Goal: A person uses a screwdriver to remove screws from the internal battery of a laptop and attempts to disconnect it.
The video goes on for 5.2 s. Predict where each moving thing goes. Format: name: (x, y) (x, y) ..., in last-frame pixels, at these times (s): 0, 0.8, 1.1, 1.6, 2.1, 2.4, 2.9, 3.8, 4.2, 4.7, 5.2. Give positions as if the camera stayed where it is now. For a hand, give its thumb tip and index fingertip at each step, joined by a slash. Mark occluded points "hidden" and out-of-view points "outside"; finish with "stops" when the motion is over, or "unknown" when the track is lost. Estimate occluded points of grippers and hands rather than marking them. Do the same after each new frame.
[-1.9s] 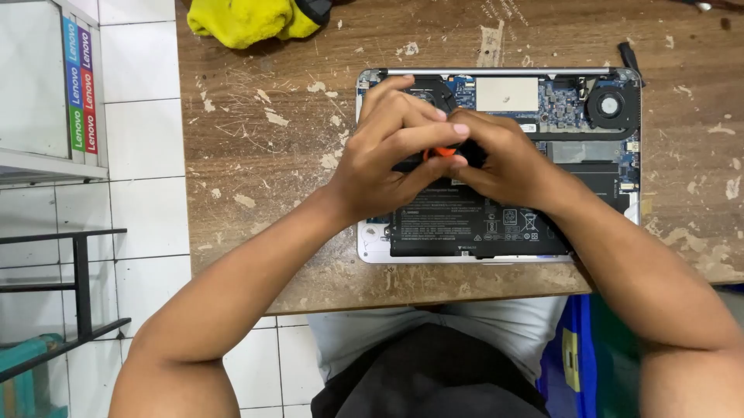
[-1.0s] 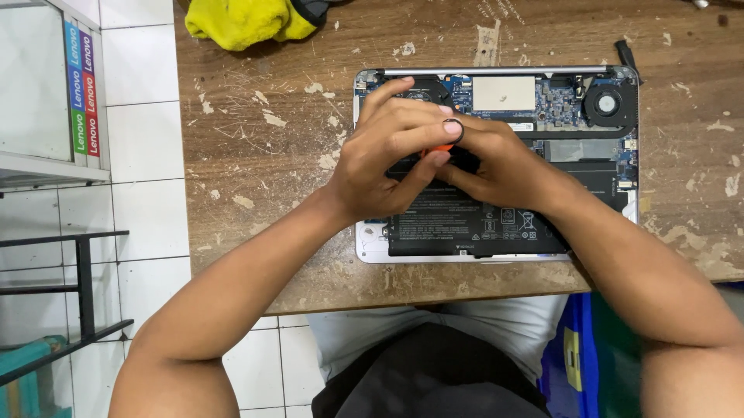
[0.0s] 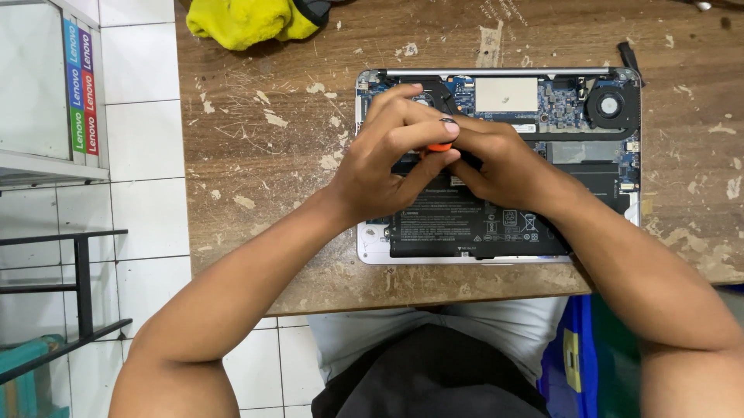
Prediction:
orange and black screwdriver: (441, 146) (444, 143) (442, 146) (442, 145) (441, 140) (421, 127) stops
left hand: (453, 152)/(448, 135) (436, 148)/(457, 128) (456, 156)/(448, 132) (456, 153)/(449, 132) (447, 147)/(445, 126) (433, 136)/(418, 107) (431, 139)/(414, 110) (429, 140)/(412, 115) (431, 140)/(414, 115) (433, 141)/(420, 116) (435, 142)/(424, 116)
right hand: (445, 155)/(429, 141) (445, 153)/(435, 140) (447, 154)/(432, 144) (450, 154)/(435, 143) (444, 159)/(431, 140) (440, 164)/(419, 144) (437, 164)/(420, 139) (436, 159)/(431, 143) (439, 160)/(434, 152) (437, 165)/(432, 164) (439, 162)/(431, 160)

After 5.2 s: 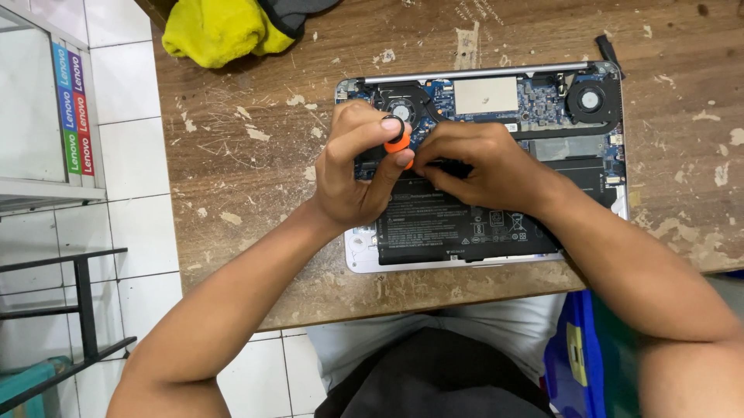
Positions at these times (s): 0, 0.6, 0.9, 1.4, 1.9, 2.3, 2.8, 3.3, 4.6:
orange and black screwdriver: (399, 142) (399, 145) (401, 146) (399, 137) (400, 135) (400, 133) (401, 138) (422, 146) (421, 161)
left hand: (409, 152)/(395, 128) (409, 157)/(395, 133) (410, 157)/(395, 134) (408, 150)/(390, 125) (405, 146)/(389, 123) (405, 146)/(386, 124) (412, 151)/(396, 128) (421, 176)/(419, 110) (396, 123)/(390, 99)
right hand: (420, 169)/(411, 168) (437, 135)/(428, 136) (476, 69)/(473, 71) (472, 50)/(471, 46) (475, 48)/(473, 44) (475, 47)/(471, 42) (450, 96)/(445, 91) (424, 181)/(421, 157) (397, 193)/(404, 175)

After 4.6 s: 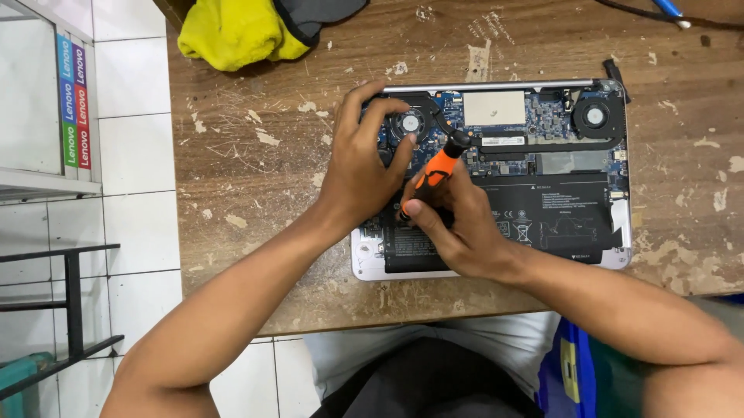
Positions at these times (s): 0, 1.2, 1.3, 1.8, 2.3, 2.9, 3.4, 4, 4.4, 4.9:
orange and black screwdriver: (435, 174) (422, 210) (422, 209) (424, 216) (414, 217) (410, 220) (418, 226) (416, 215) (415, 208) (413, 199)
silver laptop with exposed internals: (489, 180) (498, 168) (500, 169) (500, 169) (500, 169) (500, 169) (500, 169) (500, 169) (500, 169) (496, 160)
left hand: (410, 134)/(405, 111) (431, 167)/(429, 148) (430, 168)/(428, 150) (406, 216)/(434, 191) (435, 227)/(432, 217) (428, 228)/(422, 220) (414, 226)/(428, 222) (417, 233)/(426, 226) (415, 219)/(425, 214) (428, 204)/(435, 195)
right hand: (409, 204)/(417, 186) (405, 238)/(409, 222) (405, 235)/(411, 222) (407, 240)/(413, 224) (407, 220)/(407, 220) (416, 234)/(403, 226) (412, 241)/(395, 225) (405, 274)/(387, 235) (400, 257)/(380, 230) (397, 231)/(395, 210)

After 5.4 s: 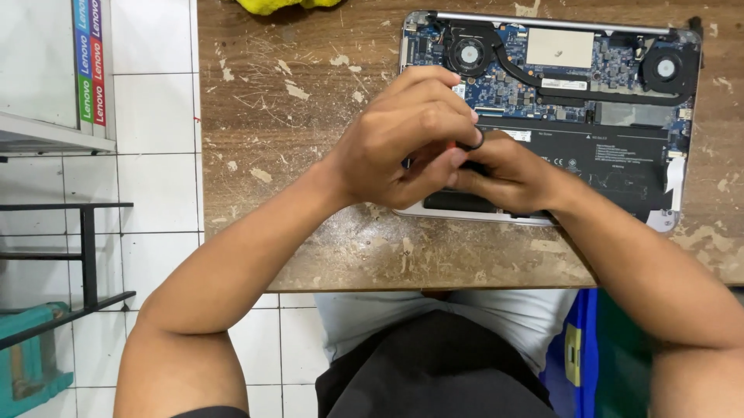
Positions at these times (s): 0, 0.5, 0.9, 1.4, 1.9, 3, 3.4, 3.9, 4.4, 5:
orange and black screwdriver: (452, 147) (448, 151) (444, 157) (454, 162) (443, 160) (447, 173) (451, 157) (445, 157) (450, 150) (447, 151)
left hand: (460, 150)/(471, 141) (454, 154)/(470, 144) (486, 163)/(458, 151) (478, 162)/(482, 157) (461, 156)/(470, 153) (465, 187)/(467, 174) (450, 159)/(474, 149) (483, 164)/(475, 143) (470, 156)/(479, 139) (467, 151)/(475, 142)
right hand: (450, 179)/(426, 165) (451, 174)/(433, 167) (430, 168)/(435, 159) (435, 190)/(427, 169) (435, 187)/(425, 160) (452, 176)/(432, 169) (436, 176)/(439, 156) stops

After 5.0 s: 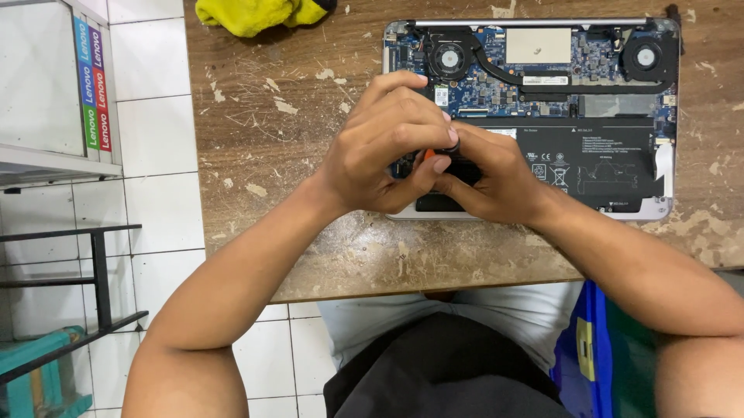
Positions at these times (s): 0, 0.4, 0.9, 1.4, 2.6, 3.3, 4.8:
orange and black screwdriver: (429, 154) (428, 155) (429, 155) (429, 156) (443, 150) (449, 147) (477, 117)
left hand: (444, 154)/(452, 145) (445, 156)/(450, 144) (445, 156)/(450, 146) (446, 155)/(451, 148) (389, 205)/(390, 193) (398, 201)/(386, 188) (421, 177)/(412, 181)
right hand: (426, 175)/(429, 158) (428, 174)/(428, 156) (429, 173)/(432, 158) (426, 176)/(429, 159) (420, 176)/(431, 162) (421, 173)/(435, 161) (437, 153)/(454, 130)

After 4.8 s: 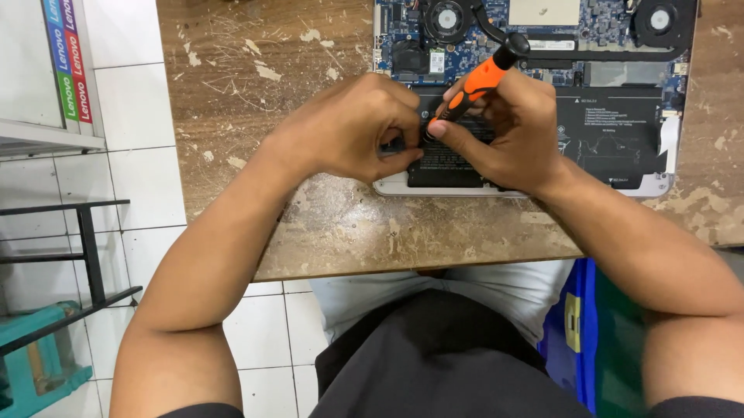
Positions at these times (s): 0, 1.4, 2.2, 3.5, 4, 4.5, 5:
orange and black screwdriver: (477, 85) (460, 97) (470, 114) (470, 122) (469, 117) (473, 102) (699, 117)
silver laptop with exposed internals: (532, 84) (532, 84) (532, 84) (532, 84) (551, 100) (551, 107) (549, 111)
left hand: (415, 151)/(405, 155) (425, 114)/(422, 109) outside outside (448, 32)/(444, 6) (449, 36)/(450, 10) (450, 30)/(449, 2)
right hand: (432, 125)/(451, 100) (488, 95)/(477, 78) (498, 108)/(480, 95) (493, 118)/(480, 106) (495, 112)/(478, 102) (504, 97)/(484, 93) (695, 118)/(711, 102)

